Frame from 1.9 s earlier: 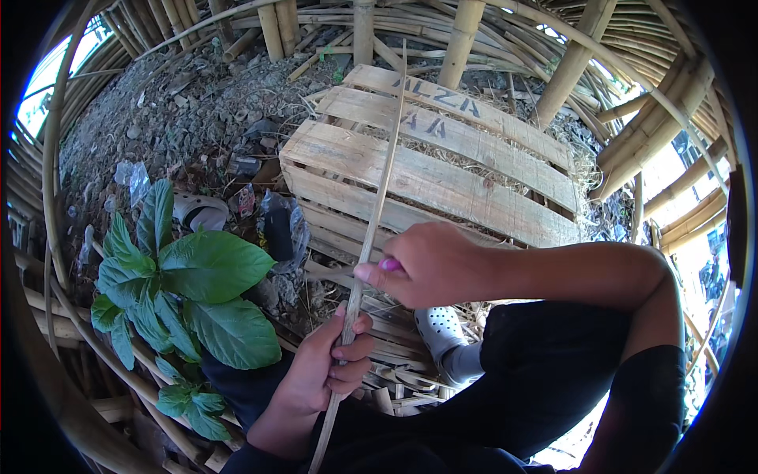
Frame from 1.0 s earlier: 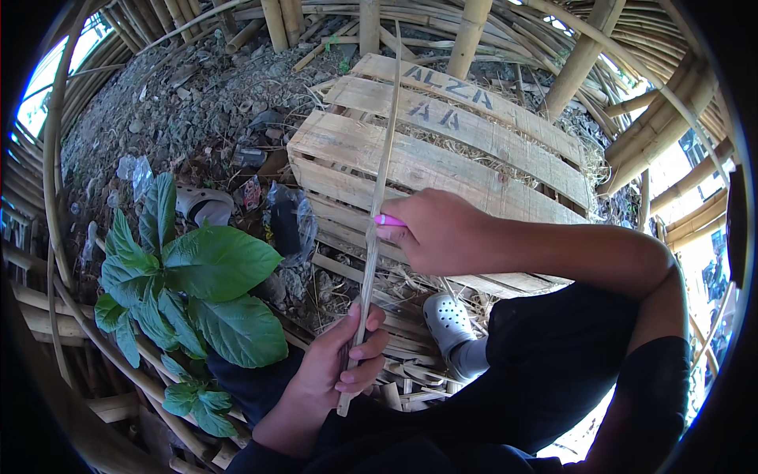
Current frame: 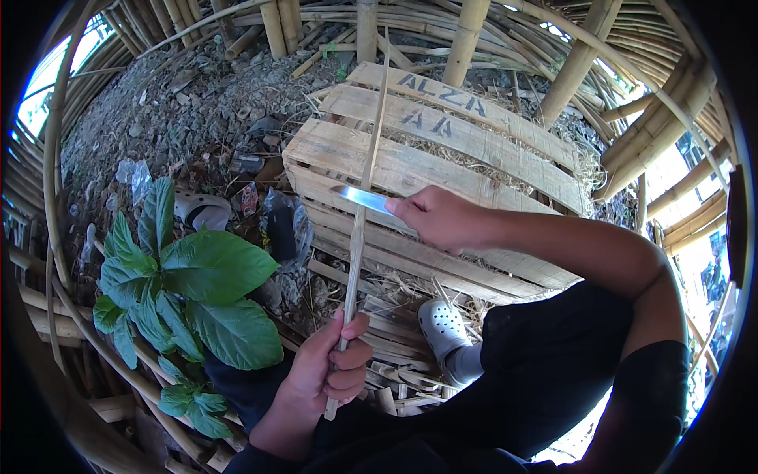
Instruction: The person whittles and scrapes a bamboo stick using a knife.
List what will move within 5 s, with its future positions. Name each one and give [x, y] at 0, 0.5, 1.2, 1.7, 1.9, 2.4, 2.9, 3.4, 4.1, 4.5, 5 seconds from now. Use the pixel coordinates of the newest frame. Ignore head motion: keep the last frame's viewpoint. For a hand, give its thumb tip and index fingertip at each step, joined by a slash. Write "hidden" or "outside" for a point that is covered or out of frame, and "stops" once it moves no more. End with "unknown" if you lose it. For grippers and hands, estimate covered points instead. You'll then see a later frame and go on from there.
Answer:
long thin bamboo stick: [362, 204] [355, 204] [359, 200] [355, 192] [364, 179] [386, 148] [420, 108] [415, 140] [473, 244] [467, 237] [397, 242]
knife with pink handle: [386, 205] [381, 175] [393, 148] [350, 243] [371, 204] [501, 156] [602, 135] [617, 149] [532, 161] [514, 154] [482, 133]
left hand: [337, 311]/[341, 335] [323, 312]/[329, 340] [321, 304]/[325, 331] [352, 308]/[378, 326] [358, 304]/[385, 305] [319, 273]/[311, 250] [312, 264]/[285, 218] [313, 327]/[285, 278] [406, 296]/[405, 295] [411, 274]/[426, 306] [362, 303]/[365, 324]
right hand: [394, 191]/[418, 225] [385, 174]/[413, 204] [397, 150]/[421, 183] [355, 265]/[386, 271] [382, 226]/[399, 234] [524, 160]/[524, 161] [609, 138]/[605, 133] [617, 149]/[611, 141] [536, 159]/[526, 158] [521, 155]/[504, 149] [487, 153]/[474, 145]

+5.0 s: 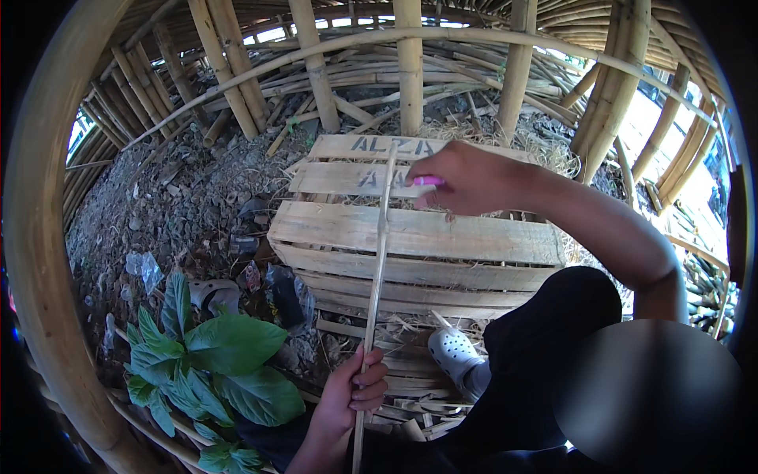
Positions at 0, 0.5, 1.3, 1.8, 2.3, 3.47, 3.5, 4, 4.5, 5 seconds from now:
long thin bamboo stick: [377, 290] [355, 304] [348, 304] [348, 308] [354, 311] [360, 309] [360, 309] [363, 309] stops
knife with pink handle: [420, 181] [375, 283] [366, 313] [353, 295] [359, 285] [366, 334] [368, 304] [370, 279] [369, 311] [374, 252]
left hand: [359, 347]/[364, 364] [343, 353]/[351, 369] [340, 353]/[344, 364] [340, 356]/[342, 367] [344, 360]/[346, 372] [348, 361]/[351, 374] [349, 361]/[352, 374] stops
right hand: [429, 197]/[417, 193] [375, 289]/[409, 286] [376, 318]/[401, 304] [359, 299]/[383, 288] [371, 290]/[392, 291] [387, 301]/[401, 295] [387, 306]/[401, 302] [384, 280]/[399, 275] [380, 288]/[397, 276] [384, 253]/[401, 244]

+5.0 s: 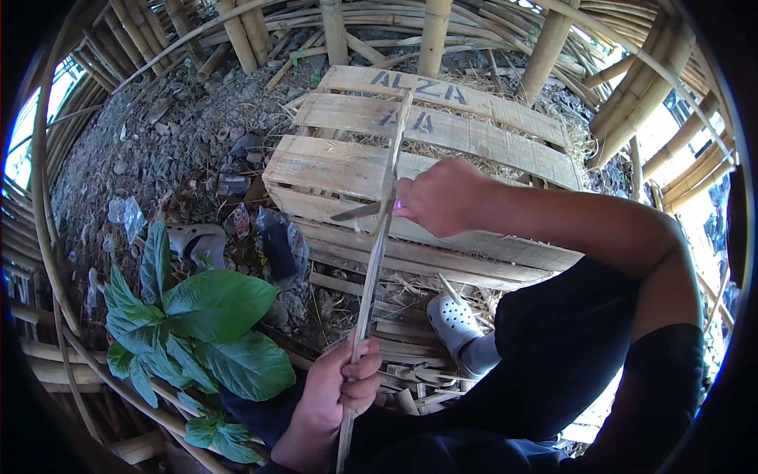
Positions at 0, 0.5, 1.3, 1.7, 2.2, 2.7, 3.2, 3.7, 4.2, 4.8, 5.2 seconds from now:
long thin bamboo stick: [374, 270] [378, 272] [368, 266] [352, 263] [355, 275] [342, 274] [333, 285] [353, 286] [359, 286] [362, 290] [370, 293]
knife with pink handle: [388, 206] [388, 250] [387, 203] [368, 239] [367, 265] [356, 263] [346, 273] [364, 280] [368, 278] [371, 278] [384, 255]
left hand: [357, 338]/[358, 352] [364, 340]/[367, 351] [342, 321]/[362, 360] [332, 294]/[359, 307] [342, 319]/[361, 338] [330, 318]/[347, 338] [320, 325]/[332, 345] [345, 328]/[357, 350] [345, 326]/[358, 351] [340, 330]/[356, 356] [350, 330]/[365, 356]
right hand: [401, 209]/[420, 201] [409, 223]/[420, 210] [400, 209]/[425, 200] [377, 241]/[399, 235] [382, 273]/[410, 273] [386, 279]/[396, 271] [358, 278]/[385, 267] [361, 291]/[390, 308] [380, 289]/[407, 293] [398, 284]/[409, 272] [430, 269]/[433, 254]

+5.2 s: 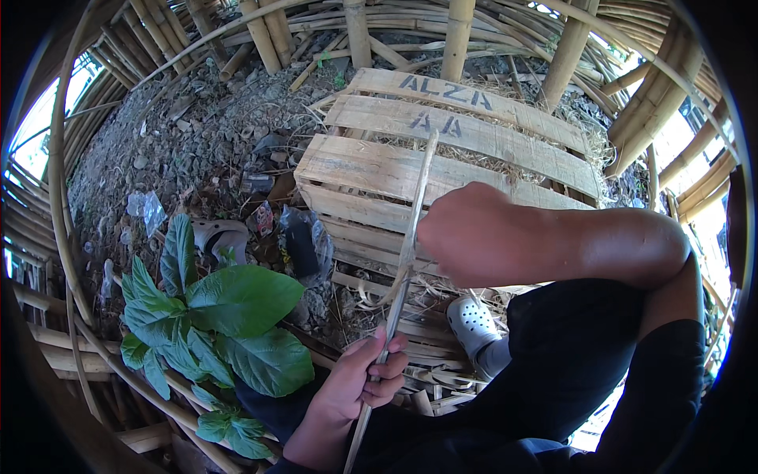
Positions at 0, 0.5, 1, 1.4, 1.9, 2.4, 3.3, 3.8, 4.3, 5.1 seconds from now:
long thin bamboo stick: [399, 290] [368, 288] [367, 285] [391, 288] [396, 282] [387, 280] [367, 275] [373, 283] [369, 282] [356, 283]
knife with pink handle: [415, 252] [434, 245] [431, 254] [413, 277] [406, 276] [402, 268] [414, 244] [399, 260] [389, 257] [365, 254]
left hand: [377, 327]/[392, 352] [350, 320]/[359, 341] [351, 319]/[358, 338] [369, 325]/[381, 347] [379, 331]/[391, 351] [372, 327]/[384, 347] [350, 323]/[363, 343] [359, 324]/[377, 349] [355, 322]/[370, 345] [341, 324]/[357, 346]
right hand: [459, 267]/[462, 252] [449, 246]/[462, 236] [447, 262]/[462, 248] [417, 296]/[447, 295] [413, 282]/[446, 294] [418, 273]/[433, 272] [430, 260]/[448, 235] [412, 264]/[434, 265] [412, 271]/[427, 263] [374, 271]/[404, 256]

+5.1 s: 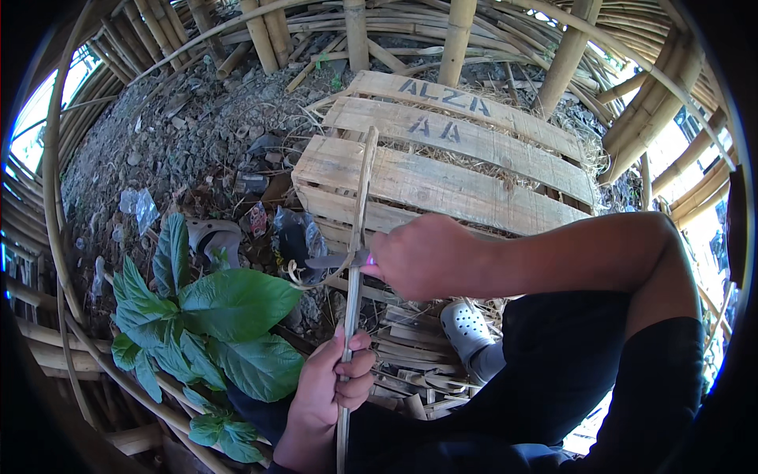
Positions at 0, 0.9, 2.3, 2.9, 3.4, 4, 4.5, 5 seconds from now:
long thin bamboo stick: [353, 288] [378, 293] [369, 291] [393, 286] [393, 285] [381, 275] [366, 280] [366, 279]
knife with pink handle: [362, 258] [385, 268] [354, 217] [427, 209] [402, 197] [392, 180] [378, 306] [380, 313]
left hand: [338, 328]/[354, 351] [359, 333]/[377, 361] [350, 335]/[367, 359] [369, 340]/[382, 366] [370, 341]/[379, 362] [359, 336]/[369, 359] [353, 333]/[360, 353] [355, 333]/[358, 352]
right hand: [371, 276]/[401, 261] [396, 275]/[423, 276] [350, 248]/[364, 239] [436, 225]/[451, 212] [411, 235]/[400, 215] [400, 188]/[406, 179] [375, 314]/[423, 305] [371, 327]/[424, 318]

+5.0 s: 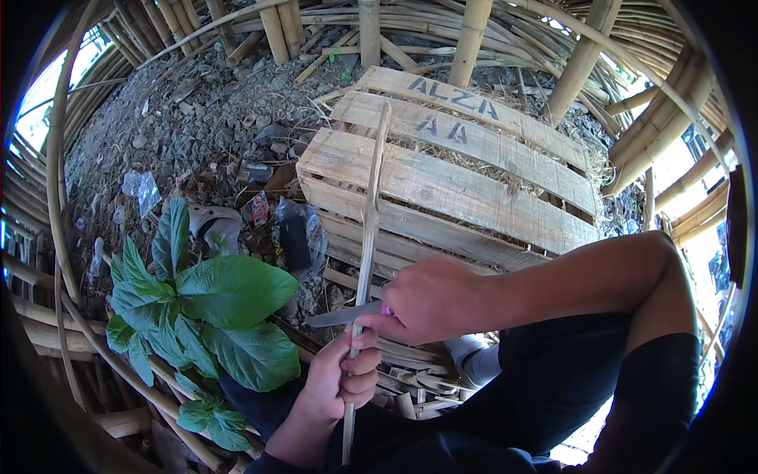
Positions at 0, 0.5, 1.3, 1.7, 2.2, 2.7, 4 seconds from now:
long thin bamboo stick: [365, 273] [345, 272] [334, 277] [346, 276] [345, 271] [336, 271] [345, 270]
knife with pink handle: [377, 308] [363, 301] [355, 294] [357, 289] [358, 286] [358, 241] [371, 213]
left hand: [350, 326]/[352, 346] [337, 322]/[336, 340] [331, 320]/[330, 338] [339, 321]/[341, 341] [338, 323]/[337, 345] [331, 330]/[327, 345] [336, 330]/[334, 354]
right hand: [367, 321]/[420, 315] [357, 311]/[406, 301] [347, 307]/[399, 295] [351, 300]/[404, 291] [347, 295]/[402, 289] [348, 272]/[404, 275] [370, 268]/[407, 258]

